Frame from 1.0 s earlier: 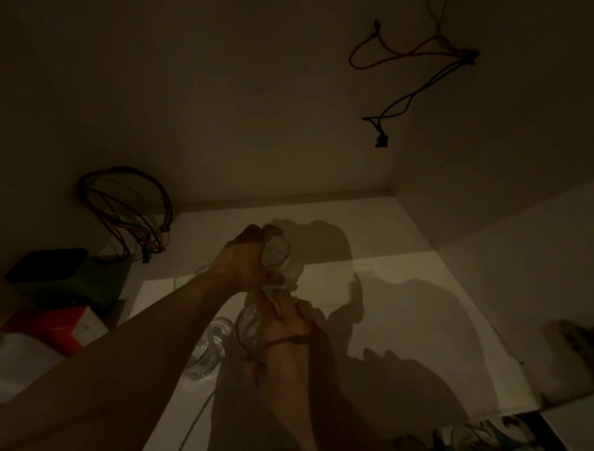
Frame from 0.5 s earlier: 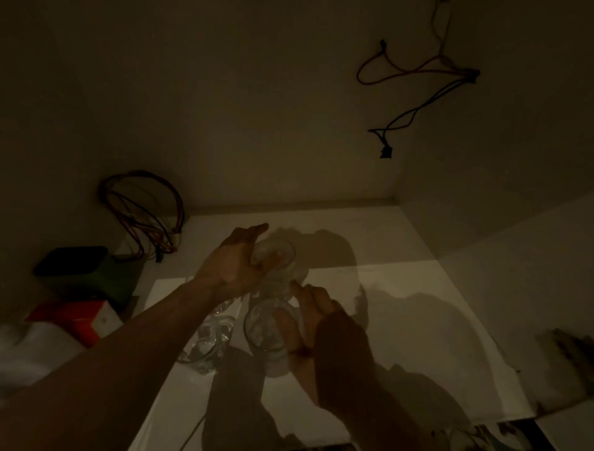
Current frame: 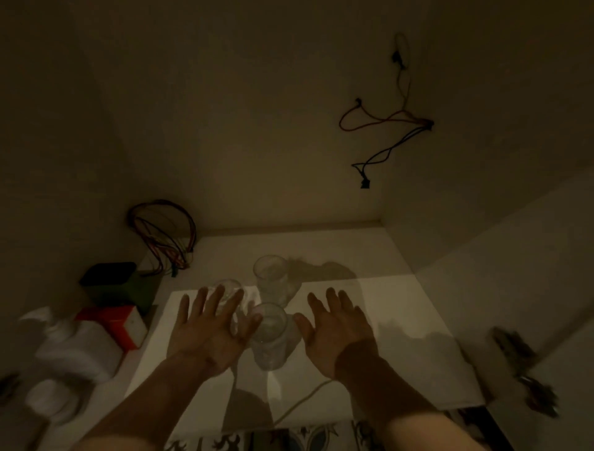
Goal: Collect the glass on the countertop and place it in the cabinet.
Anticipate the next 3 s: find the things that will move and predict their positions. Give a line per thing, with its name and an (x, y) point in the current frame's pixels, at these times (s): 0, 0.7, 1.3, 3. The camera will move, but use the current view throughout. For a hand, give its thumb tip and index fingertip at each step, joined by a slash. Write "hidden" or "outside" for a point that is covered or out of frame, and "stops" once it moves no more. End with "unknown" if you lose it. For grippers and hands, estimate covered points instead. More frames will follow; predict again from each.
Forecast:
white cabinet door: (564, 400) (564, 400) (564, 400) outside
left hand: (257, 315)/(240, 284) (282, 377)/(259, 332) unknown
right hand: (301, 315)/(313, 292) (313, 388)/(324, 355) unknown

